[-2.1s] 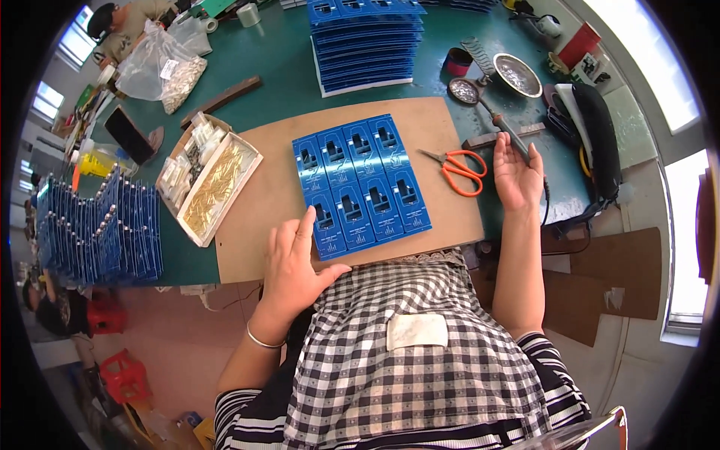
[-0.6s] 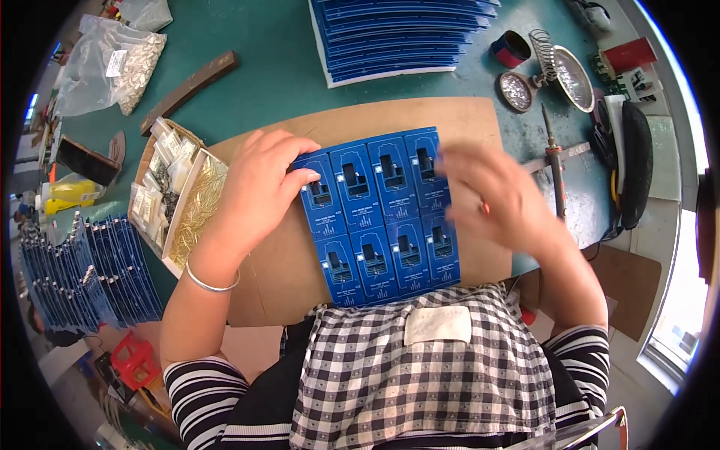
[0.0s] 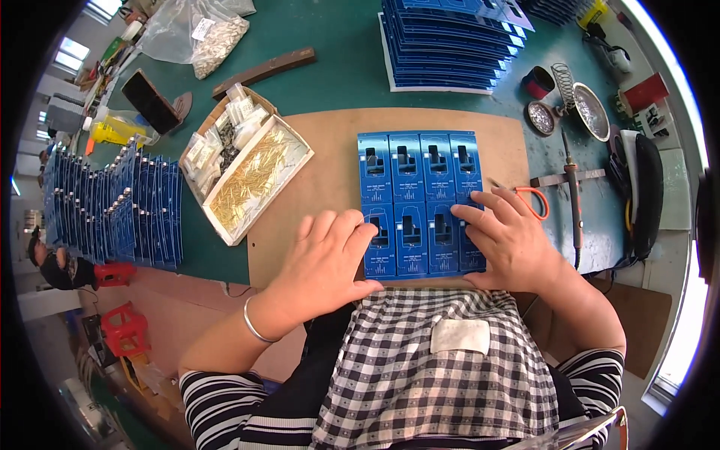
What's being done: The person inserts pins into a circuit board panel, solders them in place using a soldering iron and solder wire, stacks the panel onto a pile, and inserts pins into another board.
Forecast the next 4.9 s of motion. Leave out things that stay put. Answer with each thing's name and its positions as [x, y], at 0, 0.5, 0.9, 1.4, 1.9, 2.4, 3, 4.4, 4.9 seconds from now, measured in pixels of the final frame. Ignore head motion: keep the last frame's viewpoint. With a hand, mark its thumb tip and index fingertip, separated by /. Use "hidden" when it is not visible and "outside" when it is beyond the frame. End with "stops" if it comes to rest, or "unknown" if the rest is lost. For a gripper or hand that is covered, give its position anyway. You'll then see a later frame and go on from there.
blue circuit board panel with connectors: [423, 205] [423, 204] [427, 204] [428, 207] outside outside outside hidden [490, 12]
left hand: [373, 283]/[371, 233] [371, 281]/[371, 232] [373, 280]/[375, 234] [376, 292]/[377, 243] [333, 50]/outside [183, 8]/outside outside [204, 4]/outside [171, 220]/[165, 195]
right hand: [475, 275]/[477, 235] [475, 271]/[478, 230] [433, 148]/[439, 132] [442, 146]/[438, 129] [594, 87]/[570, 63] unknown

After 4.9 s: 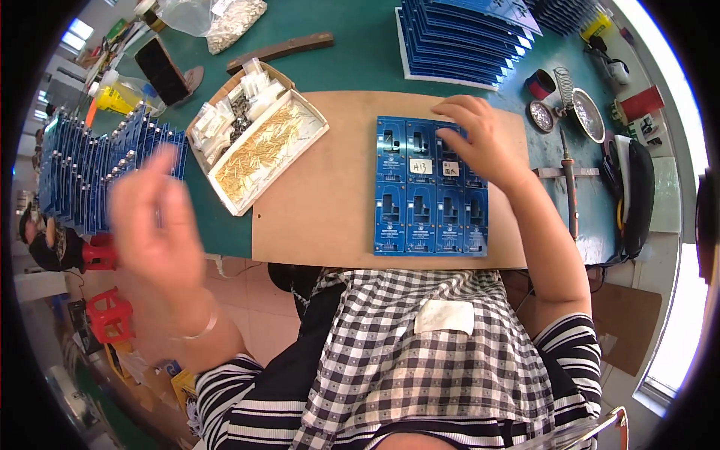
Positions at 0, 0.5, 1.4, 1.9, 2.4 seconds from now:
blue board jig with white labels: [434, 186] [430, 182] [218, 104] [360, 54] [516, 193]
left hand: [170, 180]/[167, 152] [381, 242]/[372, 203] [247, 191]/[230, 171] [339, 187]/[339, 172] [377, 151]/[370, 143]
right hand: [441, 132]/[435, 112] [476, 215]/[487, 185] [283, 39]/[231, 34] [464, 26]/outside [562, 222]/[564, 199]

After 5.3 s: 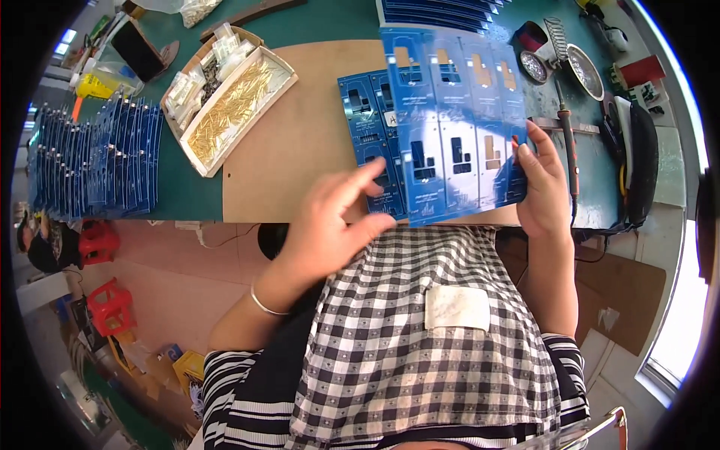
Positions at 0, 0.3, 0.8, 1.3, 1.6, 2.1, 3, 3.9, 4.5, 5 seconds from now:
blue circuit board panel: [459, 121] [518, 120] [489, 126] [453, 130] [423, 135] [416, 143] [411, 135] [411, 131] [410, 134] [408, 137]
left hand: [381, 217]/[377, 159] [411, 244]/[426, 202] outside [362, 193]/[364, 159] [369, 208]/[362, 171] [362, 211]/[352, 171] [351, 225]/[354, 165] [352, 215]/[355, 166] [348, 222]/[354, 173] [347, 224]/[353, 180]
right hand: [522, 142]/[518, 120] [546, 154]/[538, 132] [533, 168]/[528, 147] [510, 165]/[513, 144] [487, 155]/[492, 128] [471, 166]/[484, 139] [475, 182]/[481, 151] [478, 183]/[483, 152] [476, 190]/[481, 158] [473, 192]/[478, 159]

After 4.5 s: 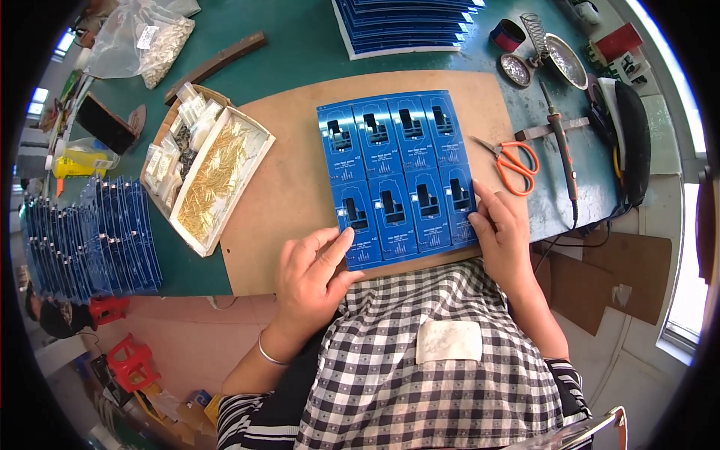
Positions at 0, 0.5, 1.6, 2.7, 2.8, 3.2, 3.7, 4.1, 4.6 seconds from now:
left hand: [352, 273]/[350, 230] [352, 276]/[351, 237] [337, 275]/[334, 239] [340, 276]/[335, 237] [341, 275]/[337, 234] [355, 272]/[320, 215] [358, 270]/[329, 216] [363, 249]/[337, 195] [196, 191]/[195, 172]
right hand: [473, 218]/[474, 183] [470, 220]/[471, 186] [459, 222]/[458, 194] [462, 225]/[465, 183] [464, 226]/[466, 182] [457, 222]/[467, 180] [461, 223]/[471, 178] [456, 179]/[454, 140] outside

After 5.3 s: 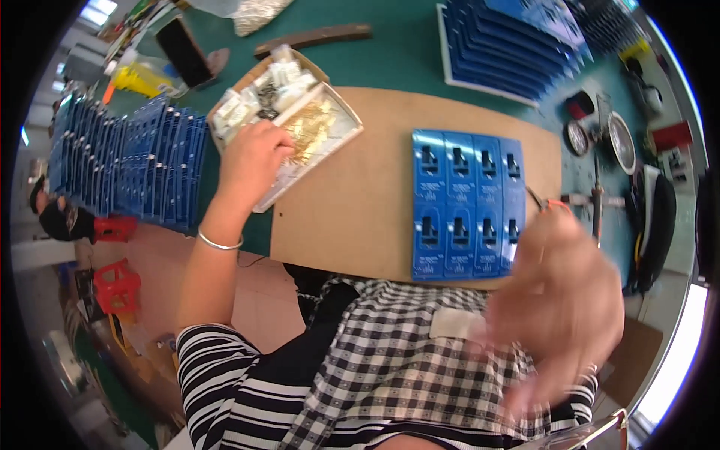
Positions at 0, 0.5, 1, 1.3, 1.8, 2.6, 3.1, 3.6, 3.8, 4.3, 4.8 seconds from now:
small bunch of gold pins: hidden [311, 155] [420, 201] [427, 202] [424, 198] [409, 180] stops
left hand: [287, 151]/[284, 147] [301, 159]/[307, 152] [417, 200]/[419, 205] [426, 203]/[428, 209] [426, 203]/[427, 205] [406, 183]/[416, 173] [406, 181]/[414, 174] stops
right hand: [523, 377]/[495, 410] [470, 162]/[447, 147] [436, 195]/[432, 180] [435, 199]/[432, 188] [436, 191]/[440, 186] [449, 172]/[454, 167] [446, 167]/[451, 158] stops

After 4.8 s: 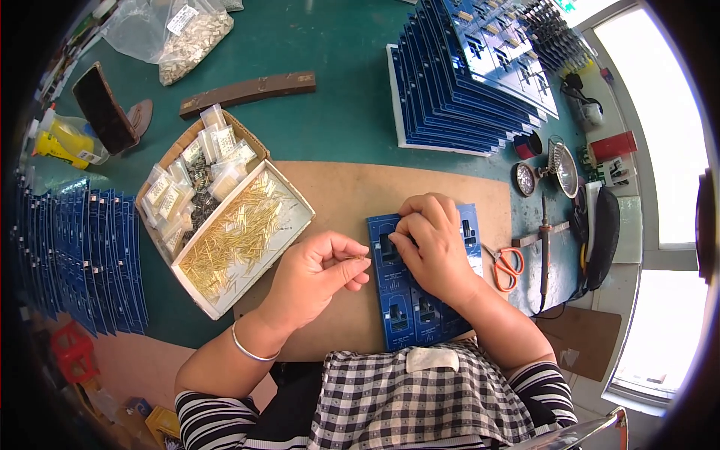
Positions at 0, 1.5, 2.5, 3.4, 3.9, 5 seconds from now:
small bunch of gold pins: [361, 259] [308, 231] [408, 290] [396, 267] [397, 272] [391, 269]
left hand: [362, 260]/[364, 253] [300, 236]/[294, 201] [406, 295]/[412, 267] [394, 268]/[395, 257] [394, 274]/[394, 266] [390, 274]/[390, 268]
right hand: [395, 239]/[403, 232] [379, 252]/[371, 240] [418, 290]/[419, 282] [417, 268]/[422, 267] [412, 276]/[417, 272] [425, 241]/[432, 237]

